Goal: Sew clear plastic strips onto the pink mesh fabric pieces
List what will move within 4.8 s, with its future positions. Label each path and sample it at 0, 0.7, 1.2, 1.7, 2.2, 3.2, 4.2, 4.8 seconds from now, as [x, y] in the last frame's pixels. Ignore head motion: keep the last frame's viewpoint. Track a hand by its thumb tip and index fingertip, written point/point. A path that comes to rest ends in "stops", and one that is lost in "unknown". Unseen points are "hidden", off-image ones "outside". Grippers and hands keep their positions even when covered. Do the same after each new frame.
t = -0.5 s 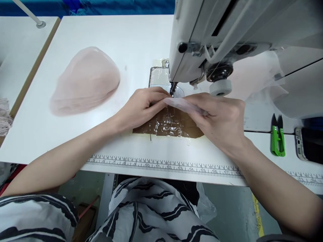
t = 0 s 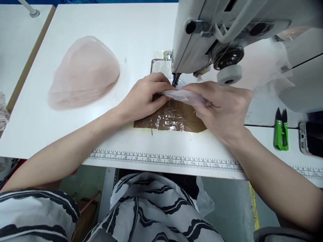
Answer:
sheer pink mesh fabric piece: [183, 97] [178, 109] [177, 108] [177, 103] [176, 100] [175, 98] [175, 93] [172, 98]
left hand: [173, 92]/[175, 96] [170, 108]/[175, 106] [166, 110]/[177, 104] [165, 103]/[178, 96] [165, 106]/[174, 102] [165, 100]/[173, 94] [165, 99]/[167, 89] [164, 96]/[166, 88]
right hand: [187, 90]/[181, 92] [186, 104]/[183, 109] [185, 107]/[179, 111] [188, 102]/[180, 103] [184, 105]/[178, 102] [183, 100]/[178, 96] [176, 105]/[182, 90] [209, 96]/[185, 96]

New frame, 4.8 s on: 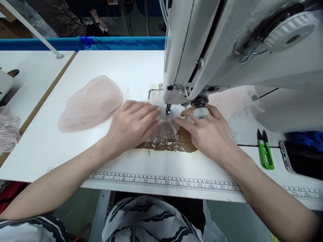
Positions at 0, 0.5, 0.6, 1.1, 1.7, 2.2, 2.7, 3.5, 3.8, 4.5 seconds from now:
sheer pink mesh fabric piece: [166, 122] [166, 125] [166, 125] [168, 122] [168, 120] [163, 117] [166, 118] [163, 116] [163, 114] [162, 112]
left hand: [159, 121]/[160, 114] [167, 130]/[167, 119] [167, 132]/[167, 119] [168, 134]/[169, 118] [168, 143]/[168, 119] [162, 132]/[167, 130] [170, 118]/[166, 115] [161, 132]/[170, 127] [160, 132]/[169, 126] [161, 130]/[169, 124]
right hand: [196, 121]/[177, 119] [182, 128]/[169, 130] [182, 127]/[169, 129] [186, 124]/[172, 121] [183, 124]/[172, 119] [177, 126]/[170, 127] [174, 113]/[174, 116] [175, 130]/[169, 133] [174, 130]/[169, 132] [175, 126]/[171, 128]

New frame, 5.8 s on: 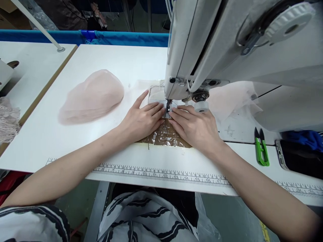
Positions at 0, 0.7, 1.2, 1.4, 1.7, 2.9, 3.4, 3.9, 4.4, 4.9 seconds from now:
sheer pink mesh fabric piece: [157, 101] [145, 107] [91, 143] [67, 95] [95, 95] [85, 96] [87, 99] stops
sheer pink mesh fabric piece: hidden hidden hidden hidden hidden hidden hidden [224, 102] [231, 108] [206, 168]
left hand: [164, 118]/[167, 111] [143, 117]/[144, 123] [75, 132]/[83, 133] [48, 62]/[64, 71] [97, 71]/[100, 72] [85, 120]/[68, 82] [86, 121]/[81, 92] unknown
right hand: [172, 119]/[170, 114] [169, 128]/[163, 112] [106, 142]/[117, 138] [85, 89]/[93, 97] [113, 88]/[114, 80] [89, 70]/[92, 69] [93, 77]/[101, 74] [211, 122]/[192, 119] [253, 109]/[242, 105] [192, 175]/[234, 192]

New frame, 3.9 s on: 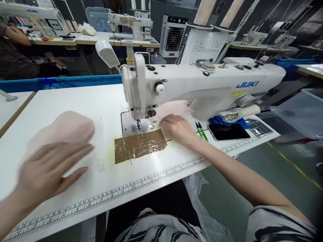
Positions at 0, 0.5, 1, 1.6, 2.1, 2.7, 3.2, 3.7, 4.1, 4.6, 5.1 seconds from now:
sheer pink mesh fabric piece: [172, 113] [177, 116] [170, 156] [142, 152] [138, 158] [141, 176] [138, 216] [140, 176] [142, 164] [137, 166] [138, 163]
right hand: [170, 127]/[159, 129] [187, 113]/[182, 112] [163, 163]/[187, 163] [139, 162]/[165, 161] [139, 155]/[142, 157] [147, 183]/[141, 157] [157, 181]/[148, 164] [141, 160]/[143, 158] [141, 144]/[143, 148] [139, 144]/[141, 145] [142, 141]/[142, 141]

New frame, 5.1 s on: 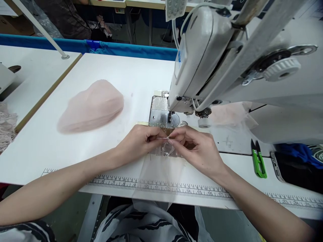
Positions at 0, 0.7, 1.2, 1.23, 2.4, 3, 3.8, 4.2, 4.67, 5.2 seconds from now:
sheer pink mesh fabric piece: [160, 168] [160, 171] [160, 171] [160, 171] [166, 170] [165, 164] [163, 161] [168, 150] [167, 145] [167, 144]
left hand: [164, 140]/[166, 143] [165, 139]/[166, 141] [167, 140]/[166, 141] [167, 140]/[166, 141] [166, 146]/[168, 145] [164, 140]/[165, 144] [161, 138]/[160, 142] [161, 138]/[168, 138] [164, 134]/[171, 132] [164, 133]/[173, 129]
right hand: [171, 141]/[170, 140] [171, 142]/[168, 140] [172, 143]/[171, 140] [172, 143]/[171, 140] [176, 151]/[174, 152] [172, 140]/[172, 145] [172, 135]/[171, 138] [172, 127]/[170, 130] [178, 132]/[173, 128] [178, 130]/[176, 125]

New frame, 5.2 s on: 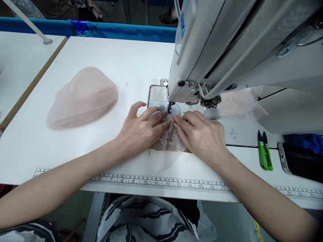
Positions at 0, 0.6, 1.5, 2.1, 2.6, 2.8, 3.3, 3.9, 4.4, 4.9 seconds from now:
sheer pink mesh fabric piece: [167, 138] [167, 136] [166, 133] [171, 123] [171, 136] [170, 138] [169, 136] [170, 131] [168, 122] [171, 113]
left hand: [163, 127]/[173, 122] [165, 126]/[172, 122] [154, 154]/[156, 152] [169, 133]/[161, 131] [165, 136]/[160, 137] [164, 139]/[166, 136] [160, 137]/[166, 135] [158, 135]/[171, 132] [158, 125]/[171, 120] [165, 109]/[170, 112]
right hand: [179, 123]/[176, 118] [180, 123]/[176, 120] [180, 145]/[181, 151] [190, 122]/[179, 122] [182, 134]/[179, 141] [182, 135]/[178, 142] [181, 134]/[177, 143] [182, 134]/[175, 140] [181, 125]/[173, 128] [181, 112]/[180, 119]

